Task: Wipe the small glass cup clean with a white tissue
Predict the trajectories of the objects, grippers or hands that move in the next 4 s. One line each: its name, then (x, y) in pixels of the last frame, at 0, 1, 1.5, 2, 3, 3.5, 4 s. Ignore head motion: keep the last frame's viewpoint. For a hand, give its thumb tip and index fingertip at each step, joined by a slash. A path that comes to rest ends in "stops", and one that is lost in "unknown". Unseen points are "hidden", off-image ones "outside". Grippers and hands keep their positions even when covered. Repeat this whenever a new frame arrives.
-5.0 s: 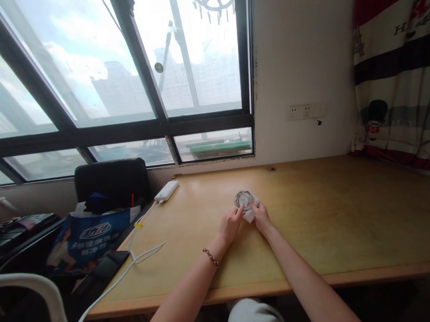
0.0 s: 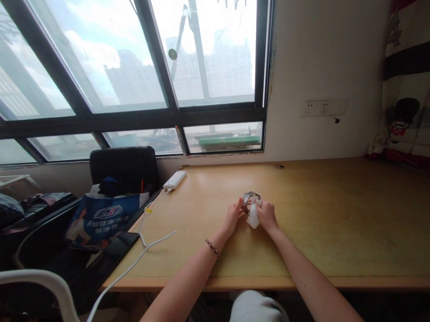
small glass cup: (251, 203) (247, 213) (261, 199) (249, 201) (254, 200) (251, 209) (253, 208)
white tissue: (253, 213) (251, 219) (252, 205) (244, 206) (243, 209) (247, 199) (249, 197)
left hand: (244, 199)/(252, 203) (239, 198)/(244, 210) (256, 215)/(257, 211) (247, 204)/(252, 210) (242, 200)/(244, 210) (244, 202)/(247, 200) (245, 202)/(249, 205)
right hand: (256, 199)/(254, 204) (247, 208)/(248, 211) (257, 201)/(256, 199) (252, 201)/(253, 200) (256, 196)/(255, 196) (258, 197)/(254, 200) (260, 196)/(261, 199)

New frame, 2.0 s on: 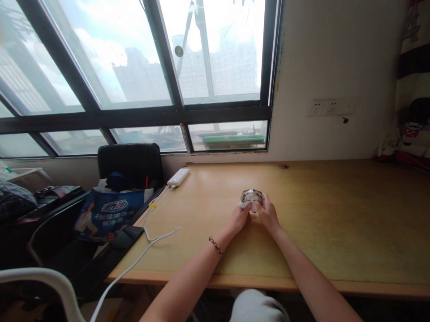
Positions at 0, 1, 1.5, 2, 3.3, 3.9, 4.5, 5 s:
small glass cup: (253, 200) (258, 200) (254, 208) (256, 207) (253, 201) (256, 209) (259, 202) (256, 207)
white tissue: (247, 205) (246, 208) (250, 198) (252, 196) (247, 196) (249, 215) (252, 215) (247, 221)
left hand: (251, 203)/(255, 209) (245, 199)/(247, 209) (247, 201)/(250, 199) (248, 201)/(252, 205) (247, 199)/(251, 197) (247, 198)/(252, 202) (251, 206)/(253, 211) (247, 197)/(255, 202)
right hand: (256, 201)/(257, 200) (260, 195)/(258, 196) (261, 196)/(257, 199) (264, 195)/(264, 199) (261, 194)/(256, 196) (261, 198)/(258, 202) (268, 194)/(266, 195) (263, 195)/(256, 197)

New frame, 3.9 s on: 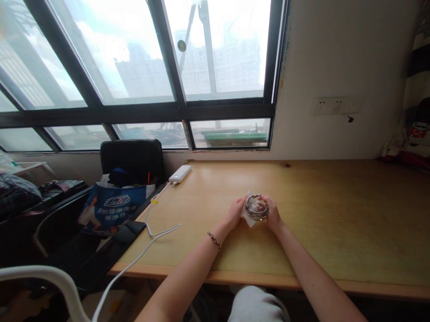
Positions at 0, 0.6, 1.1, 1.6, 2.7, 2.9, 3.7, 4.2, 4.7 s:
small glass cup: (257, 207) (261, 200) (257, 205) (256, 205) (259, 200) (255, 201) (252, 193) (256, 199) (260, 197)
white tissue: (250, 213) (253, 213) (248, 219) (247, 212) (255, 213) (254, 212) (244, 197) (249, 192) (258, 199)
left hand: (248, 196)/(253, 201) (253, 204)/(254, 209) (249, 195)/(257, 200) (246, 196)/(250, 200) (249, 196)/(261, 197) (247, 195)/(260, 197) (241, 192)/(250, 191) (249, 199)/(250, 189) (259, 211)/(268, 204)
right hand: (263, 196)/(260, 200) (270, 193)/(268, 194) (265, 194)/(258, 195) (263, 195)/(260, 197) (270, 193)/(264, 193) (265, 194)/(259, 196) (256, 198)/(251, 197) (264, 194)/(258, 193) (266, 195)/(261, 193)

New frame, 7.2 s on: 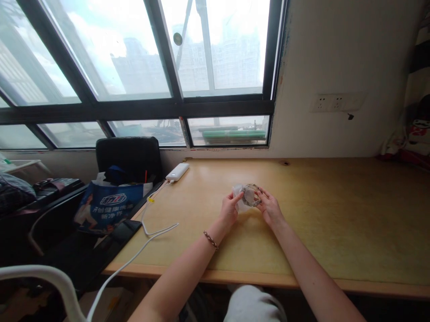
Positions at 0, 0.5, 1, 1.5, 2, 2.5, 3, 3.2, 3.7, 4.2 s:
small glass cup: (251, 195) (254, 197) (255, 199) (253, 199) (256, 200) (261, 196) (259, 199) (258, 196) (252, 196) (248, 199)
white tissue: (243, 197) (245, 192) (251, 198) (249, 197) (253, 199) (246, 191) (249, 204) (250, 207) (245, 200) (247, 206)
left hand: (243, 194)/(245, 191) (244, 198)/(247, 201) (256, 209)/(260, 208) (263, 211)/(258, 203) (261, 213)/(257, 214) (251, 201)/(255, 197) (243, 192)/(251, 194) (245, 195)/(253, 197) (238, 191)/(248, 190) (241, 193)/(253, 194)
right hand: (259, 193)/(258, 187) (259, 194)/(263, 190) (258, 194)/(257, 190) (258, 194)/(255, 192) (260, 194)/(258, 193) (268, 192)/(267, 192) (265, 191)/(263, 191) (268, 190)/(265, 190) (262, 190)/(258, 186) (257, 194)/(254, 190)

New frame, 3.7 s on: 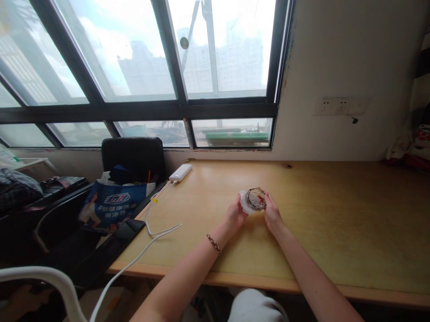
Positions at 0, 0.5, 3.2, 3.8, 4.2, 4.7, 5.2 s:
small glass cup: (256, 199) (252, 201) (330, 179) stops
white tissue: (248, 202) (250, 208) (244, 198) (252, 201) (258, 201) (258, 213) (252, 208)
left hand: (242, 193)/(251, 192) (244, 195)/(256, 196) (236, 190)/(242, 188) (243, 195)/(244, 192) (248, 199)/(248, 195) (246, 196)/(256, 201) (249, 200)/(250, 199)
right hand: (266, 193)/(261, 188) (260, 196)/(257, 192) (299, 178)/(300, 176) (263, 195)/(261, 197) (270, 192)/(270, 192) (263, 198)/(258, 197) (268, 192)/(265, 191)

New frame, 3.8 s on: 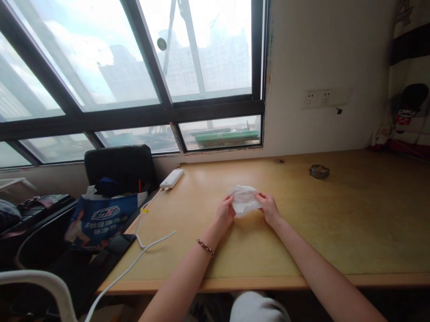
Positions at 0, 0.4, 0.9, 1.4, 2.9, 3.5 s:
white tissue: (245, 200) (251, 200) (252, 213) (246, 208) (247, 195) (248, 199)
left hand: (235, 196)/(237, 192) (241, 199)/(241, 196) (238, 196)/(250, 201) (242, 201)/(243, 199) (237, 198)/(236, 196) (234, 201)/(236, 199)
right hand: (255, 194)/(254, 196) (262, 190)/(263, 190) (255, 197)/(251, 197) (261, 190)/(258, 189) (257, 196)/(253, 193) (260, 198)/(257, 196)

